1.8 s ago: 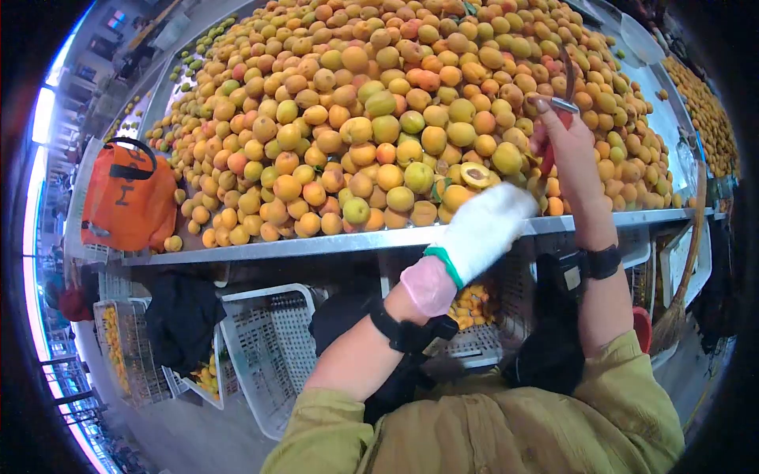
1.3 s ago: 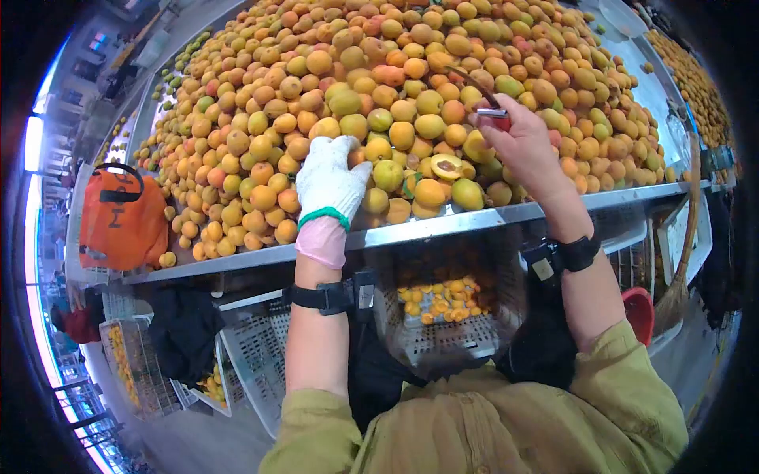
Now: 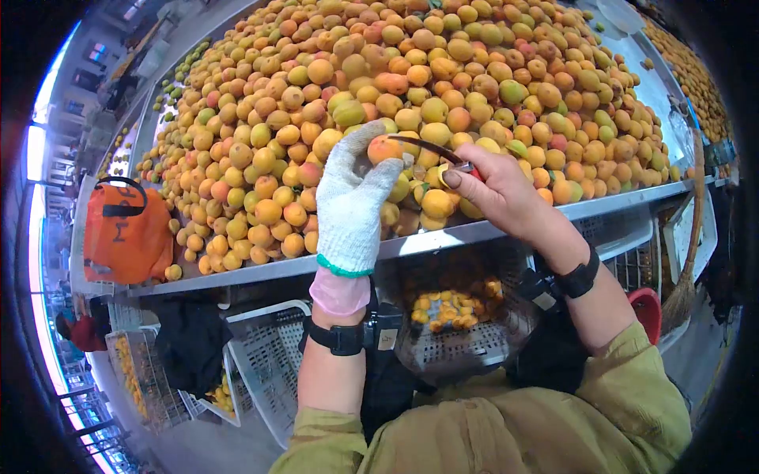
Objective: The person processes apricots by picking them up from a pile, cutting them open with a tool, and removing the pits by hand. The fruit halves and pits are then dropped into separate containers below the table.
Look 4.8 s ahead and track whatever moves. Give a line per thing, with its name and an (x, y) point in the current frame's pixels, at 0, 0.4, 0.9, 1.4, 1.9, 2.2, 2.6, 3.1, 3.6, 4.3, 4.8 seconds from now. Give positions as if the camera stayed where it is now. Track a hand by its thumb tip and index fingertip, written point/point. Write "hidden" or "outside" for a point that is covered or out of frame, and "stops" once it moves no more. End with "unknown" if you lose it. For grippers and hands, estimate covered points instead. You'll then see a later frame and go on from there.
red-handled curved knife: (460, 166) (452, 172) (436, 177) (445, 174) (438, 167) (437, 167) (434, 174) (466, 132) (475, 125) (465, 128) (476, 140)
small orange apricot: (384, 150) (378, 154) (397, 150) (398, 150) (406, 144) (411, 144) (404, 138) (426, 141) (455, 151) (441, 144) (436, 158)
left hand: (395, 161)/(378, 130) (392, 166)/(376, 131) (389, 157)/(393, 132) (391, 157)/(391, 131) (425, 160)/(403, 136) (411, 149)/(412, 136) (407, 151)/(408, 142) (424, 150)/(414, 133) (457, 171)/(433, 135) (437, 154)/(435, 141) (396, 156)/(396, 136)
right hand: (446, 176)/(461, 175) (433, 185)/(454, 181) (415, 187)/(425, 179) (430, 193)/(434, 185) (426, 179)/(438, 174) (426, 182)/(432, 172) (422, 184)/(433, 175) (441, 142)/(434, 134) (464, 135)/(454, 152) (451, 145)/(445, 143) (484, 125)/(455, 154)

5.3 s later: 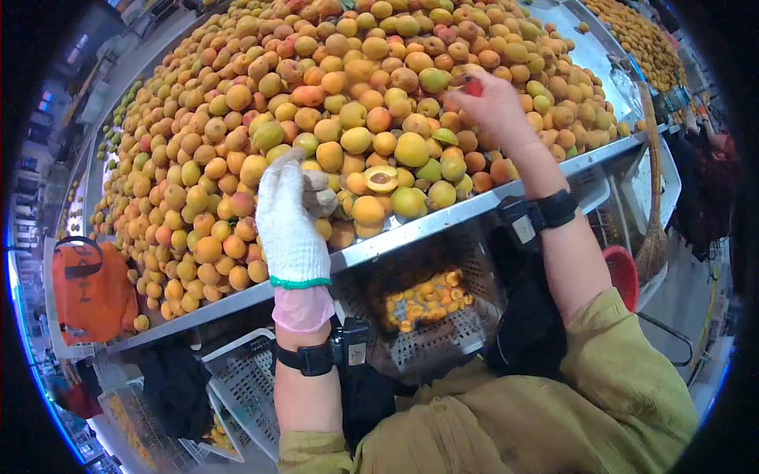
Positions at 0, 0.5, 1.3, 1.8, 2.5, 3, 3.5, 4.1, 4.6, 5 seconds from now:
red-handled curved knife: (468, 85) (374, 109) (372, 130) (378, 164) (383, 178) (373, 180) (367, 188) (375, 180) stops
blushed orange apricot: hidden hidden (330, 162) (289, 176) (295, 179) (302, 172) (318, 171) (323, 165) (325, 163) (331, 161)
left hand: (293, 165)/(300, 152) (243, 193)/(258, 176) (291, 168)/(333, 151) (317, 181)/(282, 148) (293, 188)/(291, 155) (296, 181)/(302, 148) (316, 178)/(319, 150) (312, 171)/(314, 146) (322, 166)/(330, 146) (328, 167)/(336, 149)
right hand: (449, 93)/(459, 79) (378, 114)/(364, 96) (346, 175)/(330, 114) (355, 180)/(375, 167) (362, 199)/(381, 187) (349, 203)/(344, 192) (337, 205)/(339, 201) (347, 195)/(367, 203) (347, 197)/(363, 202) (341, 194)/(364, 195)

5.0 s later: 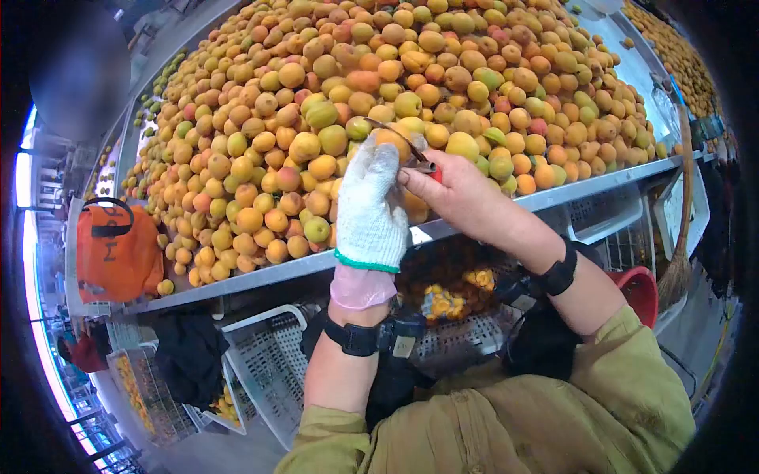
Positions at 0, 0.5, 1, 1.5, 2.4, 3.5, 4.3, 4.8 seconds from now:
red-handled curved knife: (427, 167) (421, 176) (449, 144) (439, 150) (420, 147) (512, 116) (518, 94) (293, 168)
blushed orange apricot: (390, 145) (362, 136) (412, 144) (401, 149) (353, 169) hidden hidden hidden
left hand: (389, 150)/(395, 134) (335, 145)/(371, 125) (380, 142)/(381, 124) (385, 149)/(368, 137) (294, 149)/(323, 146) (500, 235)/(498, 219) (479, 204)/(467, 180) (314, 179)/(328, 167)
right hand: (398, 177)/(417, 183) (402, 190)/(416, 181) (415, 155)/(430, 134) (401, 157)/(419, 155) (397, 160)/(396, 177) (494, 127)/(503, 117) (492, 88)/(475, 99) (657, 261)/(631, 200)

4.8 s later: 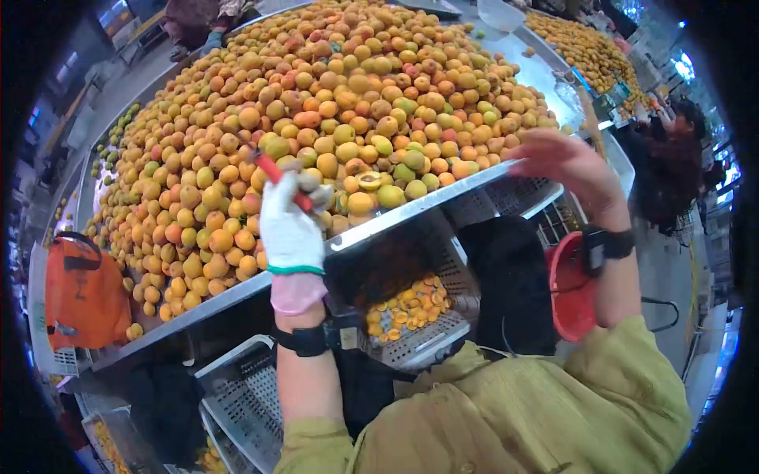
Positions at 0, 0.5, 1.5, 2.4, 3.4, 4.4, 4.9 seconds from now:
red-handled curved knife: (273, 171) (251, 193) (218, 206) (238, 189) (356, 127) (337, 136) (390, 112)
left hand: (289, 176)/(297, 170) (262, 189)/(275, 182) (227, 200)/(238, 188) (250, 186)/(262, 178) (357, 133)/(382, 123) (350, 141)/(360, 142) (375, 166)/(370, 152)
right hand: (551, 176)/(519, 149) (575, 245)/(570, 233) (407, 143)/(417, 143) (423, 110)/(421, 115) (405, 120)/(366, 134) (376, 137)/(366, 128) (388, 121)/(370, 125)

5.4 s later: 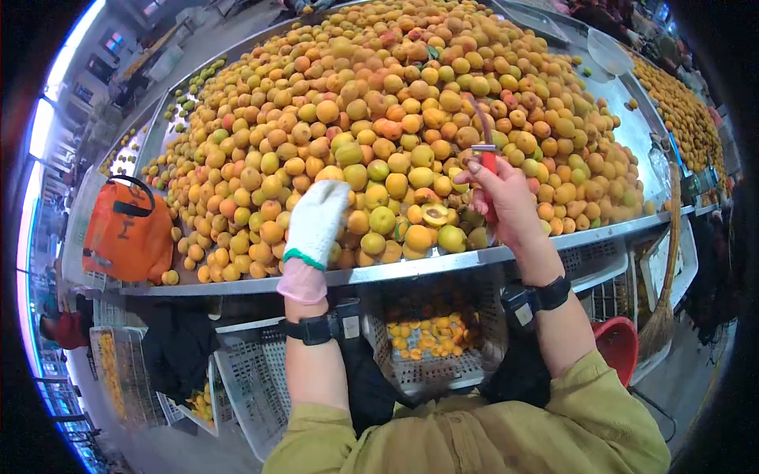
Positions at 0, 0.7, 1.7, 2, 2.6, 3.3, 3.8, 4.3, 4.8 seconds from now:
red-handled curved knife: (486, 150) (458, 171) (417, 218) (415, 219) (442, 205) (428, 211) (436, 207) (448, 197) (436, 210)
yellow-green apricot: hidden (383, 163) (354, 196) (355, 194) (385, 183) (397, 180) (397, 187) (391, 183) (389, 182)
left hand: (343, 188)/(342, 185) (366, 162)/(376, 144) (314, 169)/(352, 169) (316, 168)/(357, 168) (392, 185)/(388, 158) (375, 181)/(402, 162) (399, 187)/(405, 168) (377, 181)/(395, 166) (364, 181)/(393, 166)
right hand: (476, 162)/(471, 163) (457, 176)/(446, 184) (412, 229)/(427, 235) (409, 231)/(426, 237) (436, 215)/(451, 226) (424, 222)/(432, 224) (427, 220)/(432, 214) (443, 206)/(441, 225) (432, 216)/(436, 238)

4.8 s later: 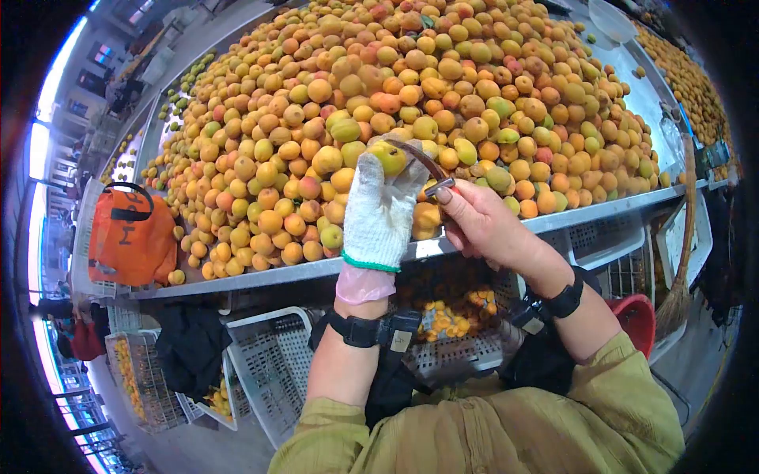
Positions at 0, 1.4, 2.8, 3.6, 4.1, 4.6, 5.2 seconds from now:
red-handled curved knife: (441, 185) (470, 161) (453, 184) (445, 190) (436, 193) (443, 195) (443, 213)
yellow-green apricot: (387, 158) (392, 172) (381, 173) (400, 162) (366, 158) (413, 181) (365, 204)
left hand: (357, 158)/(390, 140) (413, 180)/(388, 146) (397, 193)/(378, 147) (392, 169)/(396, 146) (342, 163)/(379, 141) (379, 170)/(414, 149) (294, 171)/(377, 179)
right hand: (438, 192)/(444, 216) (466, 170)/(462, 184) (445, 194)/(465, 200) (435, 202)/(455, 197) (422, 206)/(429, 205) (425, 203)/(438, 171) (434, 227)/(460, 222)

